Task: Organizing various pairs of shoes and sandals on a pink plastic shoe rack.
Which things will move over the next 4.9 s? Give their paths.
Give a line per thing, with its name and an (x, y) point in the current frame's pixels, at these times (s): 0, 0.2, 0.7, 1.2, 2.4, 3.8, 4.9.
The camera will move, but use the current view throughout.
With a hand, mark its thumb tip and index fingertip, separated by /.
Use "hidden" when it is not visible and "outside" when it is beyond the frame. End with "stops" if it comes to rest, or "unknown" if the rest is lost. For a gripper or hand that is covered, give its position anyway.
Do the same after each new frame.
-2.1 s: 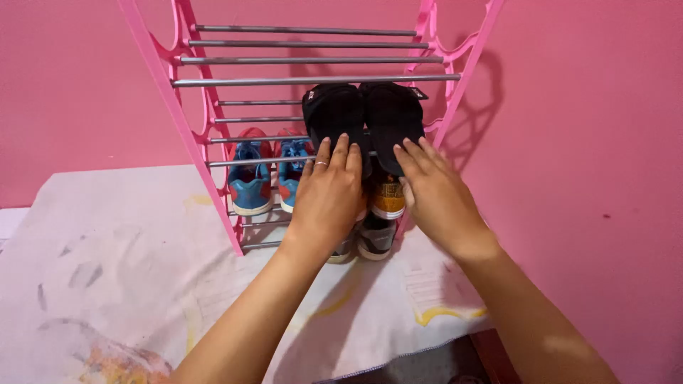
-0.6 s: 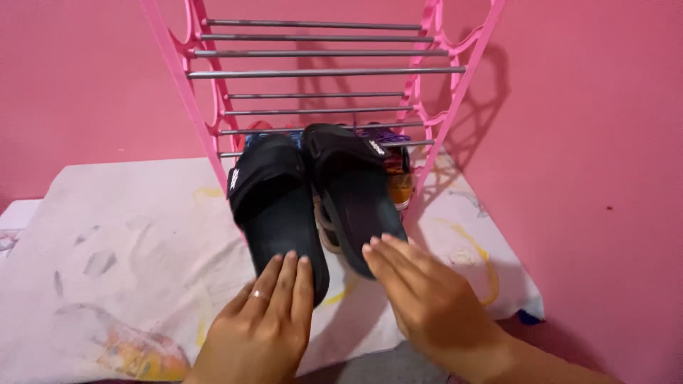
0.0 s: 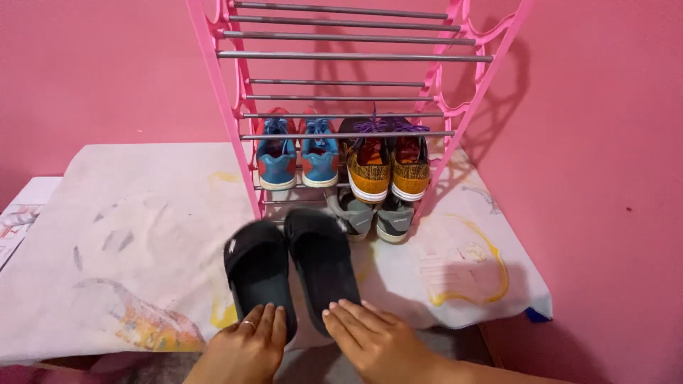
black slide sandal: (260, 279) (268, 283) (270, 268) stops
black slide sandal: (323, 267) (325, 272) (322, 268) (324, 329) stops
dark sneaker with purple laces: (367, 158) (367, 158) (367, 158) (367, 158) (367, 158) (370, 145) (372, 291)
dark sneaker with purple laces: (410, 158) (410, 158) (410, 158) (410, 158) (410, 158) (411, 149) (418, 290)
left hand: (270, 341)/(275, 307) (271, 345)/(278, 312) (297, 337)/(293, 293) (302, 319)/(301, 280) (394, 209)/(380, 159) (385, 195)/(377, 165) (387, 369)/(380, 338)
right hand: (352, 346)/(332, 313) (348, 349)/(331, 319) (327, 348)/(321, 305) (337, 312)/(334, 273) (423, 175)/(426, 126) (406, 195)/(413, 166) (425, 379)/(421, 332)

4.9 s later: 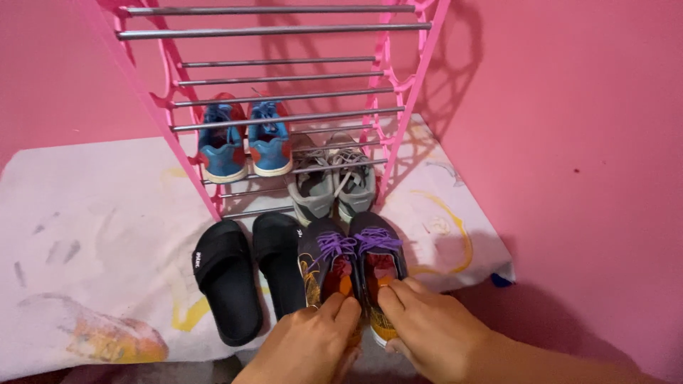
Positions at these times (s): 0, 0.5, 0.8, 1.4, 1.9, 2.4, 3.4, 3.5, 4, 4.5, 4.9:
dark sneaker with purple laces: (331, 272) (241, 256) (232, 252) (234, 251) (226, 248) stops
dark sneaker with purple laces: (380, 267) (305, 252) (280, 239) (278, 239) (274, 239) (278, 232) stops
red and blue sneaker: (222, 140) (222, 140) (222, 140) (222, 140) (222, 140) (222, 140) (225, 123) (227, 124) (282, 171) (338, 269) (333, 266)
red and blue sneaker: (269, 135) (269, 135) (269, 135) (269, 135) (269, 135) (269, 135) (270, 123) (274, 123) (336, 171) (386, 267) (373, 264)
left hand: (354, 346)/(346, 317) (271, 319)/(273, 295) (265, 310)/(259, 307) (245, 323)/(245, 314) (268, 320)/(244, 295) (272, 216)/(259, 178) (242, 163)/(232, 142) (244, 166)/(234, 142) (305, 217)/(293, 208) (374, 331)/(363, 310) (351, 316)/(349, 307)
right hand: (392, 351)/(387, 306) (327, 336)/(329, 298) (294, 301)/(299, 269) (289, 302)/(289, 271) (292, 296)/(289, 263) (311, 220)/(312, 184) (272, 170)/(271, 134) (277, 169)/(276, 142) (353, 230)/(354, 205) (406, 335)/(383, 291) (393, 329)/(387, 307)

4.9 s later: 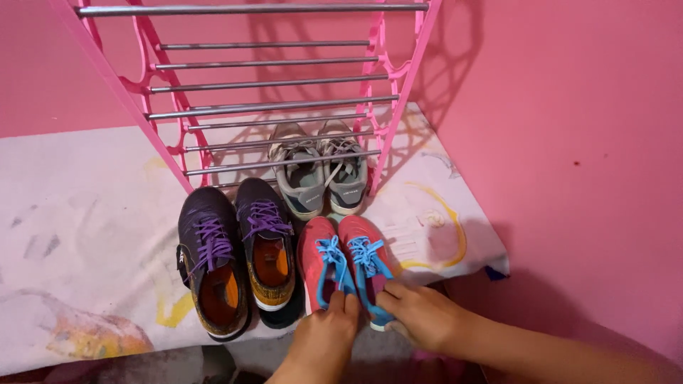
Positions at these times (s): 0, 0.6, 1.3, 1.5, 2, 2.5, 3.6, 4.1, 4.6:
left hand: (346, 319)/(344, 309) (337, 312)/(339, 300) (349, 321)/(342, 304) (340, 319)/(341, 305) (360, 314)/(345, 289) (323, 206)/(310, 185) (276, 266)/(271, 235) (263, 267)/(253, 256) (301, 282)/(294, 243)
right hand: (390, 332)/(383, 309) (387, 316)/(384, 295) (388, 321)/(383, 300) (389, 323)/(383, 303) (377, 303)/(382, 281) (346, 206)/(351, 174) (296, 279)/(287, 232) (283, 312)/(282, 295) (331, 318)/(329, 298)

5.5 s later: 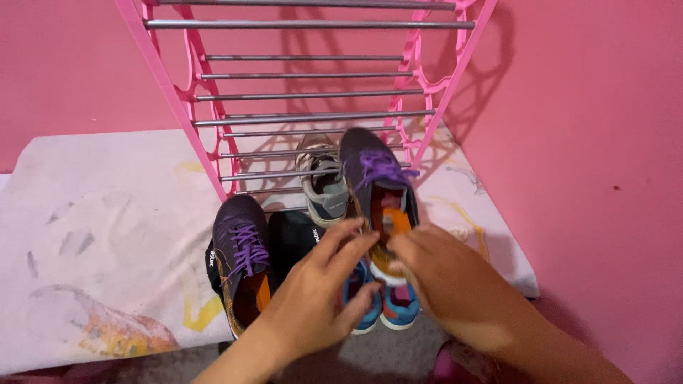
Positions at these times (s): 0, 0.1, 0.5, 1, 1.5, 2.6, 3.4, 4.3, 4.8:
dark sneaker with purple laces: (380, 194) (381, 176) (377, 141) (380, 130) (381, 133) (381, 133) (386, 128) (389, 130) (386, 134)
red and blue sneaker: (363, 293) (363, 293) (363, 293) (363, 293) (363, 293) (363, 293) (364, 222) (345, 125) (337, 134)
left hand: (372, 290)/(373, 238) (373, 276)/(375, 221) (352, 263)/(356, 223) (358, 267)/(357, 240) (307, 188)/(306, 169) (335, 241)/(328, 238) (367, 296)/(355, 291) (362, 165)/(354, 148) (331, 278)/(329, 264)
right hand: (396, 268)/(395, 253) (396, 231)/(397, 220) (384, 171)/(381, 156) (380, 169)/(386, 140) (350, 199)/(346, 175) (357, 205)/(349, 173) (387, 169)/(389, 135) (380, 162)/(383, 136) (375, 192)/(378, 156)

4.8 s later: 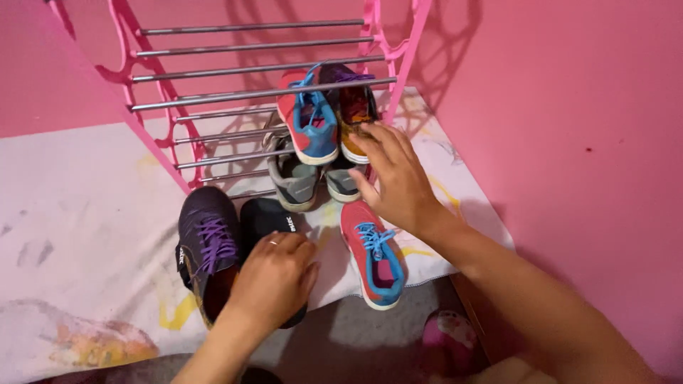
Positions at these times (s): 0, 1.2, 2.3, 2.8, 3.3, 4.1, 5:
dark sneaker with purple laces: (211, 252) (211, 252) (211, 252) (220, 247) (239, 242) (310, 109) (313, 106)
red and blue sneaker: (308, 115) (316, 115) (207, 116) stops
left hand: (314, 270)/(311, 255) (344, 177)/(337, 131) (226, 155)/(206, 131) (286, 323)/(255, 308) (261, 304)/(264, 298) (334, 164)/(332, 152) (340, 153)/(332, 125)
right hand: (355, 177)/(355, 137) (367, 180)/(365, 132) (371, 149)/(382, 114) (373, 150)/(380, 113) (376, 152)/(380, 112) (374, 153)/(377, 115) (364, 144)/(366, 118)

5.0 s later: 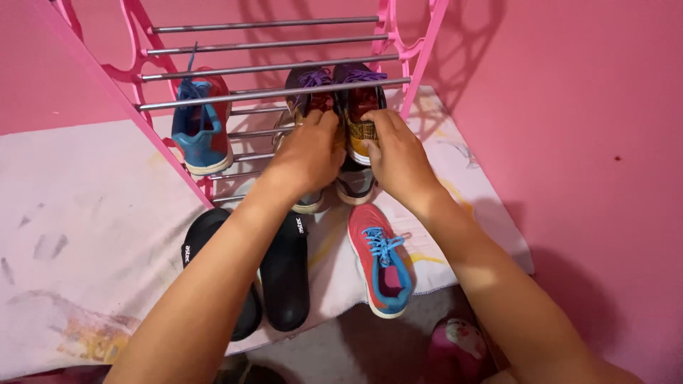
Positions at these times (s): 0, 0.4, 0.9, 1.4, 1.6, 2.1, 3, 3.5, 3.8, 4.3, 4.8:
red and blue sneaker: (203, 122) (203, 122) (203, 122) (203, 122) (203, 122) (203, 122) (203, 122) (203, 122) (197, 119) (205, 116) (211, 220)
left hand: (340, 154)/(332, 125) (275, 218)/(264, 174) (244, 187)/(216, 132) (239, 176)/(219, 122) (243, 174)/(218, 117) (244, 179)/(218, 123) (247, 183)/(216, 124) (249, 185)/(220, 124) (249, 187)/(221, 125) (229, 164)/(218, 137) (242, 265)/(216, 231)
right hand: (366, 145)/(367, 118) (352, 180)/(351, 135) (330, 220)/(327, 177) (331, 213)/(331, 164) (342, 168)/(352, 118) (334, 156)/(339, 115) stops

